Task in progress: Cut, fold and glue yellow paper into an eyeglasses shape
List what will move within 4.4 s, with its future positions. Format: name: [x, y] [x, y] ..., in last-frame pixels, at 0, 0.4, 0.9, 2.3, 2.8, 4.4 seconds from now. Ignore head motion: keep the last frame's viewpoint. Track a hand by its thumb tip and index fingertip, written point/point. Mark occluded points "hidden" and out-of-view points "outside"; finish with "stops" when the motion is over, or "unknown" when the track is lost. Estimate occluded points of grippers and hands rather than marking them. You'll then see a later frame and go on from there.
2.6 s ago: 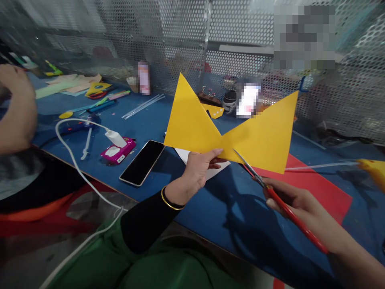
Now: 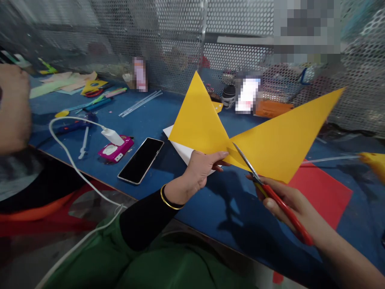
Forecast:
large yellow paper triangle: [199, 125] [200, 125] [201, 124] [209, 126] [208, 131] [181, 127]
small yellow paper offcut: [284, 141] [279, 146] [246, 146] [239, 140] [240, 141] [240, 160]
red and yellow handled scissors: [267, 189] [266, 189] [267, 190] [261, 189] [261, 189] [275, 177]
left hand: [229, 153]/[226, 149] [229, 154]/[227, 151] [229, 154]/[226, 153] [234, 160]/[232, 155] [235, 159]/[232, 155] [213, 141]/[210, 136]
right hand: [258, 198]/[246, 184] [252, 194]/[247, 185] [258, 196]/[245, 183] [248, 191]/[247, 193] [251, 198]/[243, 184] [260, 182]/[266, 168]

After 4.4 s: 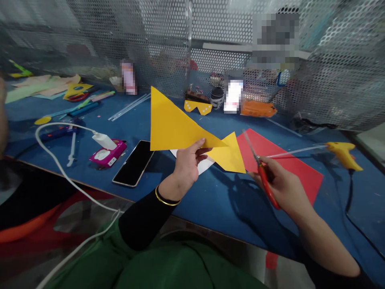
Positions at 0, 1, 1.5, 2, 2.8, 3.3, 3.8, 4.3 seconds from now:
large yellow paper triangle: [174, 128] [177, 130] [180, 131] [190, 131] [231, 161] [228, 149] [224, 147] [211, 133]
small yellow paper offcut: [230, 156] [229, 151] [237, 138] [280, 127] [286, 129] stops
red and yellow handled scissors: [261, 169] [241, 196] stops
left hand: [205, 140]/[201, 135] [207, 142]/[204, 138] [208, 143]/[207, 140] [217, 149]/[214, 146] [227, 147]/[234, 154] [225, 150]/[220, 144] [221, 148]/[216, 141] [225, 155]/[223, 154]
right hand: [248, 174]/[253, 161] [224, 168]/[232, 167] [256, 154]/[249, 149] [266, 136]/[260, 136] [282, 136]/[272, 133] [241, 152]/[240, 156] [239, 157]/[237, 161] [249, 177]/[247, 172]

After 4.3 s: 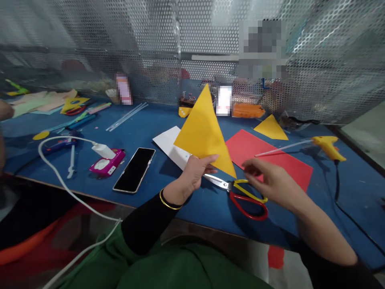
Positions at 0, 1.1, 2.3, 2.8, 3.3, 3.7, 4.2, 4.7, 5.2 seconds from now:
large yellow paper triangle: [205, 136] [189, 131] [177, 136] [176, 134] [175, 132] [176, 132] [178, 131] [179, 132] [183, 131]
red and yellow handled scissors: [237, 191] [243, 159] [239, 175] stops
left hand: [219, 156]/[218, 155] [211, 148]/[209, 147] [211, 148]/[209, 147] [212, 149]/[211, 147] [213, 149]/[211, 145] [212, 149]/[211, 147] [216, 151]/[214, 148] [216, 151]/[214, 148] [221, 154]/[218, 151]
right hand: [244, 174]/[242, 171] [229, 166]/[238, 151] [230, 184]/[233, 166] stops

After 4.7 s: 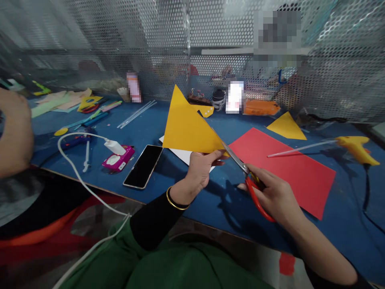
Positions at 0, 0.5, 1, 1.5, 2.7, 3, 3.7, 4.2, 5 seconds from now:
large yellow paper triangle: [187, 129] [192, 128] [192, 128] [197, 130] [201, 131] [204, 135] [190, 134] stops
red and yellow handled scissors: [250, 177] [250, 176] [250, 176] [250, 176] [249, 176] [254, 175] [258, 194] [258, 191] [259, 195]
left hand: [226, 150]/[224, 147] [231, 153]/[227, 150] [231, 153]/[228, 150] [234, 158]/[231, 153] [236, 160]/[234, 153] [236, 159]/[233, 153] [223, 149]/[221, 149] stops
right hand: [240, 184]/[241, 167] [239, 183]/[243, 168] [240, 183]/[241, 167] [239, 182]/[241, 166] [238, 179]/[239, 165] [244, 178]/[245, 163] [252, 200]/[256, 185] [267, 199]/[259, 186] [236, 158]/[235, 162]

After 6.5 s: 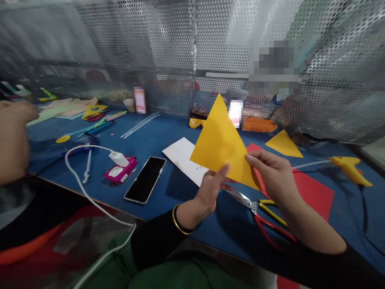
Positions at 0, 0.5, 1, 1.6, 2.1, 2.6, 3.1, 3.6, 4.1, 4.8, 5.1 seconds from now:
large yellow paper triangle: [222, 147] [235, 172] [238, 176] [235, 175] [247, 179] [238, 179] [237, 179] [236, 180] [251, 196] [248, 221] [246, 216]
red and yellow handled scissors: [260, 212] [260, 212] [260, 212] [260, 212] [260, 212] [260, 212] [266, 229] [300, 198] [307, 204] stops
left hand: [232, 164]/[232, 163] [228, 166]/[225, 164] [232, 171]/[229, 168] [230, 173]/[229, 168] [235, 175]/[232, 167] [224, 169]/[221, 164] [222, 167]/[218, 162] [224, 170]/[219, 164] [235, 180]/[231, 175] [211, 221]/[218, 216] [216, 217]/[216, 216]
right hand: [245, 156]/[245, 160] [258, 168]/[258, 173] [263, 164]/[257, 171] [264, 171]/[261, 173] [263, 173]/[257, 156] [262, 188]/[259, 178] [275, 225]/[260, 201] [309, 208]/[302, 193] [272, 206]/[262, 188] [261, 235]/[243, 220] [260, 230]/[245, 215]

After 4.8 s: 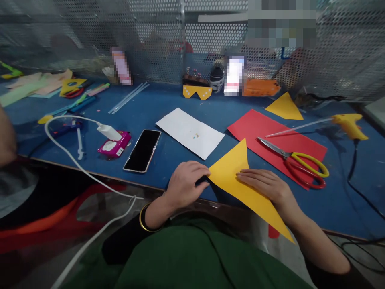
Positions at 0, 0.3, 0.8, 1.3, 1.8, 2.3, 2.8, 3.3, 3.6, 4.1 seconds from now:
large yellow paper triangle: [242, 177] [240, 175] [243, 161] [240, 159] [242, 157] [242, 158] [238, 160] stops
left hand: [208, 182]/[214, 177] [212, 178]/[212, 177] [211, 172]/[210, 175] [206, 173]/[207, 171] [208, 170]/[208, 173] [205, 169]/[205, 172] [204, 168]/[203, 172] [205, 168]/[204, 171] [206, 168]/[204, 171] [213, 170]/[207, 171]
right hand: [253, 188]/[237, 178] [252, 184]/[239, 174] [245, 172]/[246, 174] [241, 169]/[255, 181] [242, 170]/[251, 176] [241, 170]/[251, 172] [242, 169]/[251, 164] [241, 168]/[250, 165] [241, 168]/[249, 167] [242, 169]/[252, 159]

